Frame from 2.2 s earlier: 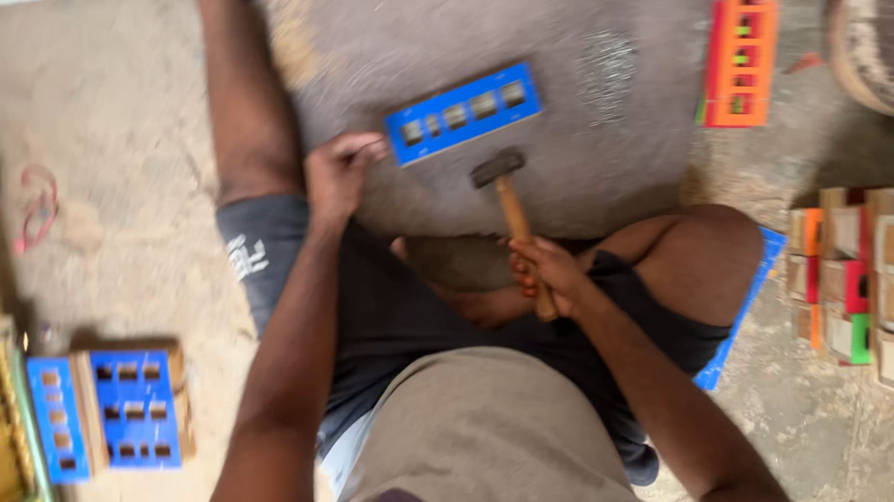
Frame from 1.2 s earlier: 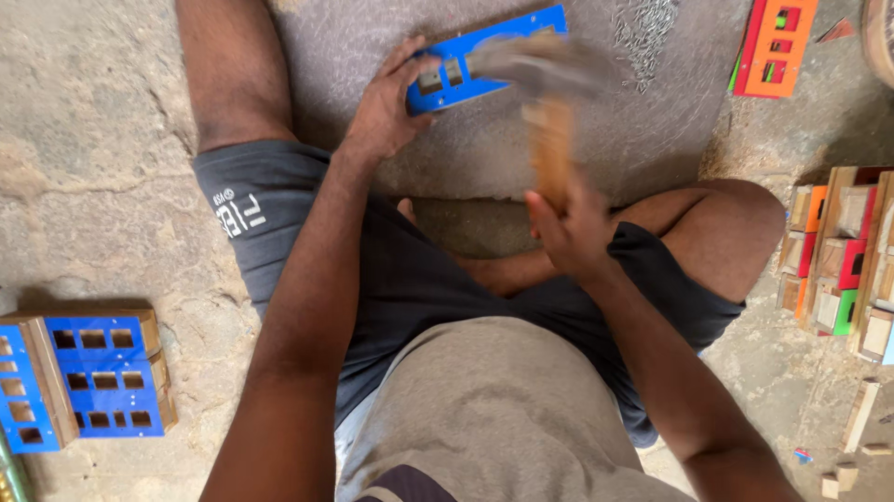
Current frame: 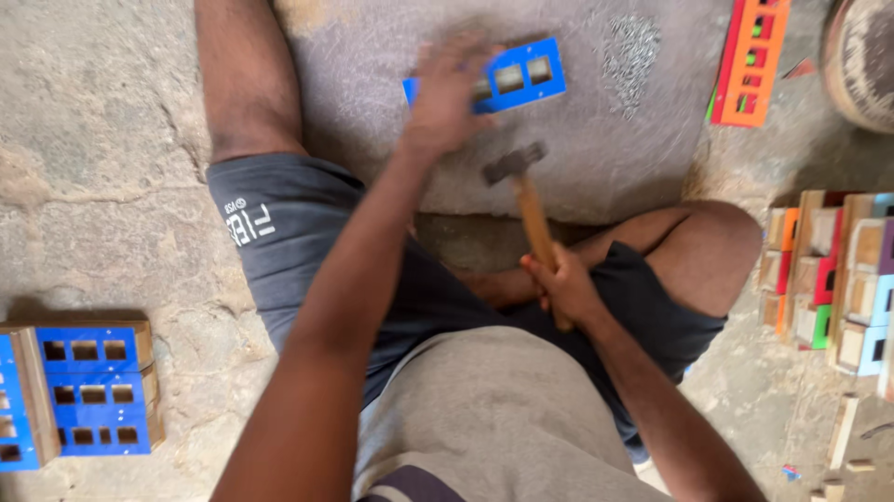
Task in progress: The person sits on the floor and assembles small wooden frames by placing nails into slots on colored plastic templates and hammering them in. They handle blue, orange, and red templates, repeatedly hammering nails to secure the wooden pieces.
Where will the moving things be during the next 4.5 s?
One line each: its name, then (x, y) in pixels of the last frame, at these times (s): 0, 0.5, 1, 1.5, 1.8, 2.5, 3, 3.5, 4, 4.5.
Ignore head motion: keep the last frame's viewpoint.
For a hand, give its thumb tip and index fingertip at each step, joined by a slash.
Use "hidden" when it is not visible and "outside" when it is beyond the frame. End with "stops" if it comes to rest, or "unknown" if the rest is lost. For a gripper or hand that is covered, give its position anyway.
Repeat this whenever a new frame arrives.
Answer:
wooden box with blue template: (486, 79) (36, 226) (37, 419) hidden hidden hidden (63, 400) stops
pale wooden frame box: hidden hidden hidden outside outside outside (442, 113) (436, 116) (432, 112) (417, 109)
left hand: (484, 125)/(491, 54) (91, 190)/(16, 167) (118, 362)/(50, 359) (342, 141)/(326, 155) (358, 141)/(355, 127) (365, 138)/(363, 130) (294, 73)/(298, 78) (363, 110)/(351, 95) (363, 108)/(342, 97) (355, 110)/(326, 101)
right hand: (525, 255)/(533, 259) (536, 218)/(552, 214) (529, 227)/(540, 197) (532, 211)/(541, 207) (546, 192)/(545, 198) outside (531, 117)/(540, 89) (626, 154)/(631, 160) (565, 165)/(574, 166) (556, 163)/(559, 157)

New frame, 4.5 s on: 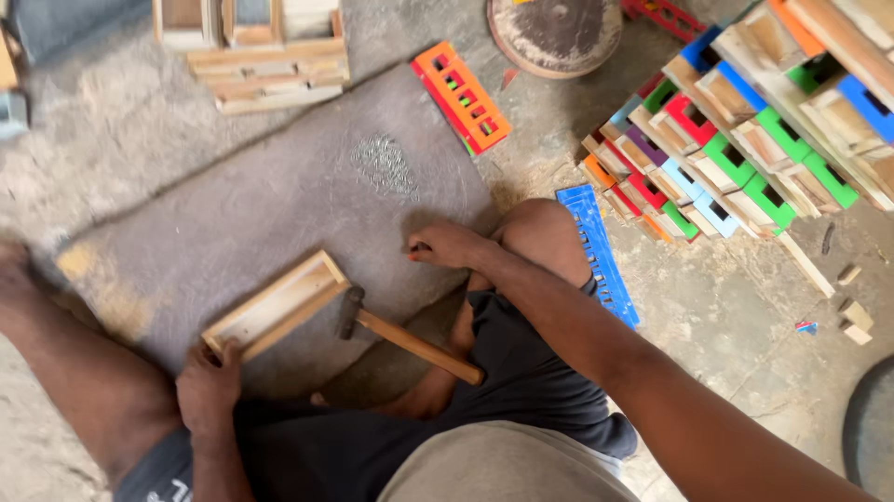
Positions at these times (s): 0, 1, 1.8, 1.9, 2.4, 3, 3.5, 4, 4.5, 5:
pale wooden frame box: (275, 307) (299, 296) (313, 292) (315, 290) (272, 287) (257, 298) (248, 306) (252, 297) (255, 298) (260, 298)
orange slotted template: (462, 96) (461, 98) (308, 290) (310, 288) (270, 284) (258, 295) (249, 305) (252, 300) (255, 296) (259, 297)
left hand: (236, 341)/(212, 351) (254, 326)/(237, 323) (277, 331)/(263, 296) (278, 332)/(263, 297) (229, 330)/(234, 328) (238, 352)/(211, 336) (314, 216)/(292, 201) (342, 199)/(341, 194) (270, 293)/(266, 285) (315, 281)/(312, 278)
right hand: (405, 260)/(408, 251) (465, 147)/(484, 116) (372, 273)/(341, 238) (373, 273)/(345, 239) (329, 266)/(320, 245) (320, 274)/(313, 255) (310, 283)/(308, 267) (314, 287)/(311, 273) (314, 282)/(313, 264) (332, 300)/(327, 262)

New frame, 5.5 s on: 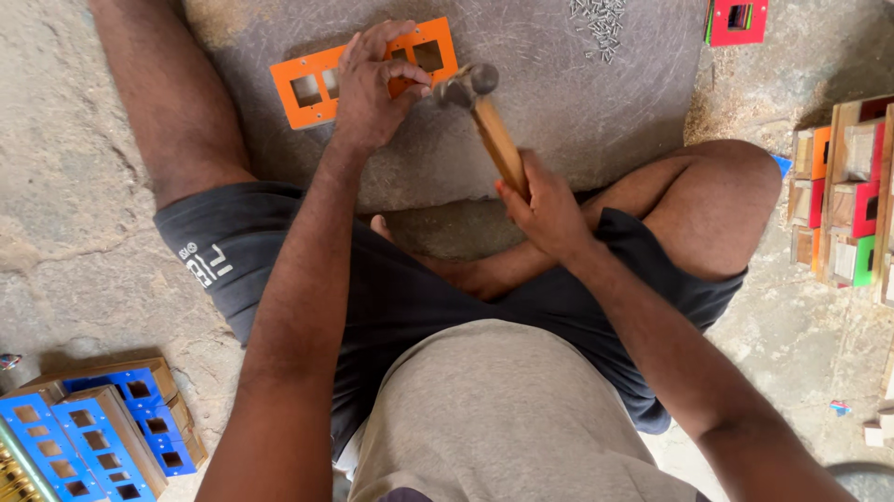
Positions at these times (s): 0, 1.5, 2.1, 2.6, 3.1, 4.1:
wooden-handled hammer: (499, 146) (512, 173) (511, 170) hidden hidden (530, 225)
pale wooden frame box: (365, 75) (397, 65) (407, 60) (408, 64) (415, 52) (386, 70)
orange slotted template: (365, 72) (396, 61) (405, 53) (406, 60) (414, 47) (387, 68)
left hand: (429, 88)/(427, 81) (348, 112)/(327, 57) (363, 119)/(337, 47) outside (360, 92)/(277, 12) (566, 11)/(561, 2)
right hand: (500, 185)/(508, 166) (492, 193)/(508, 170) (485, 176)/(500, 153) unknown

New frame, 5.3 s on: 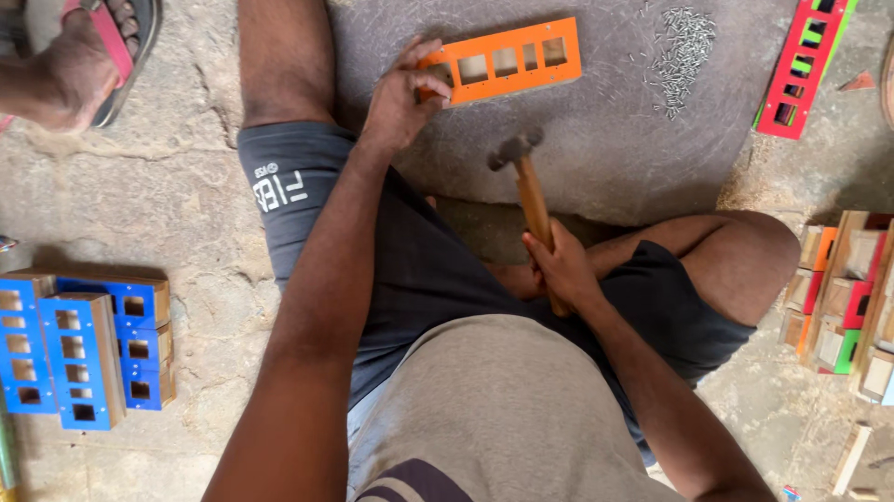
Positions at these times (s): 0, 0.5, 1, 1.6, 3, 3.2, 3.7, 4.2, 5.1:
wooden-handled hammer: (535, 216) (503, 144) (675, 265) (532, 153) (672, 275) (512, 134) (544, 226) (544, 226) (574, 205)
pale wooden frame box: (497, 64) (498, 63) (498, 68) (498, 68) (501, 67) (501, 66) (524, 21) (462, 76) (462, 76)
orange slotted template: (497, 63) (498, 60) (498, 66) (498, 66) (501, 65) (501, 63) (524, 17) (462, 75) (462, 75)
left hand: (447, 103)/(454, 93) (446, 105)/(451, 95) (438, 118)/(441, 50) (420, 70)/(420, 55) (433, 113)/(435, 33) (435, 108)/(441, 26) (548, 31)/outside (405, 63)/(393, 53) (533, 66)/(537, 52)
right hand: (524, 234)/(534, 239) (504, 175)/(514, 166) (570, 240)/(596, 203) (519, 195)/(520, 183) (546, 225)/(546, 202) (520, 184)/(533, 169) (549, 179)/(558, 160) (569, 137)/(577, 125) (546, 206)/(550, 206)

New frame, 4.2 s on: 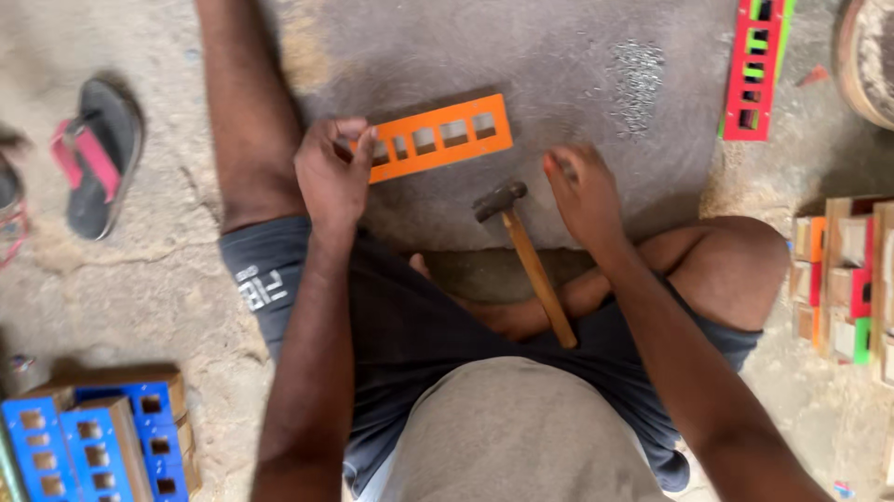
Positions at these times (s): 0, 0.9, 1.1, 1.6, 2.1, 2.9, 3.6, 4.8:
wooden-handled hammer: (531, 262) (559, 239) (560, 232) (561, 232) (540, 192) (579, 180) (552, 229) (512, 221)
pale wooden frame box: (430, 139) (430, 139) (430, 139) (428, 138) (423, 137) (422, 137) (444, 127) (474, 116)
orange slotted template: (430, 138) (430, 138) (430, 138) (428, 137) (423, 136) (423, 135) (445, 126) (474, 113)
left hand: (375, 135)/(363, 128) (496, 117)/(498, 103) (422, 125)/(423, 111) (473, 146)/(475, 141) (475, 152)/(477, 146) (467, 162)/(470, 89) (580, 95)/(578, 94) (429, 157)/(433, 149)
right hand: (543, 173)/(549, 160) (534, 241)/(538, 239) (537, 236)/(538, 235) (543, 239)/(543, 244) (534, 230)/(542, 213) (559, 231)/(567, 215) (531, 246)/(532, 252) (517, 254)/(523, 243)

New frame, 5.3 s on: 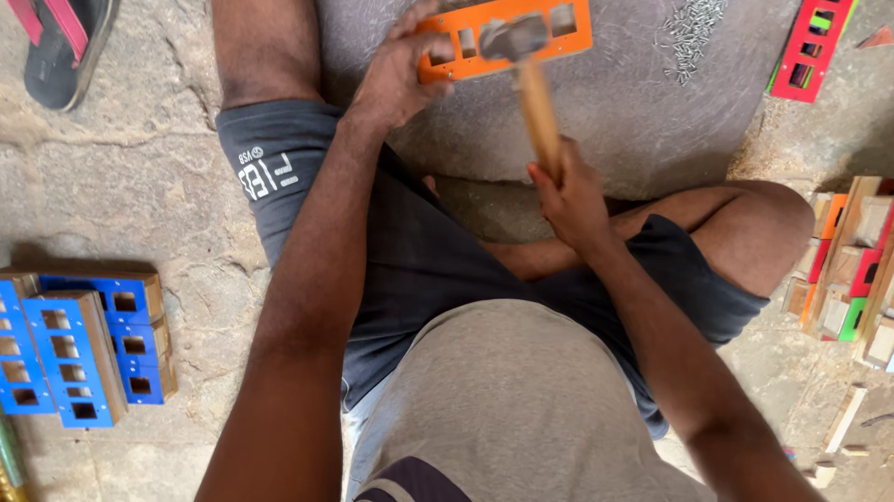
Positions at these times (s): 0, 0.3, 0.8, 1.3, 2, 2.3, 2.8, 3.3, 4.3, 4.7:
wooden-handled hammer: (539, 114) (646, 226) (561, 205) (572, 173) (580, 171) (572, 168) (579, 160) (581, 161) (548, 216) (548, 216)
pale wooden frame box: (504, 38) (507, 39) (501, 38) (335, 176) (147, 332) (145, 325) (142, 323) (151, 315) hidden hidden
orange slotted template: (504, 35) (507, 36) (500, 36) (333, 174) (143, 330) (139, 325) (135, 323) (143, 316) hidden hidden
left hand: (446, 85)/(449, 49) (430, 85)/(434, 10) (507, 67)/outside unknown
right hand: (530, 166)/(542, 137) (551, 188)/(566, 153) (550, 228)/(559, 229) (556, 195)/(586, 189) (562, 191)/(589, 179) (554, 189)/(576, 174) (562, 176)/(585, 177) (566, 177)/(585, 179) (616, 93)/(682, 37) outside

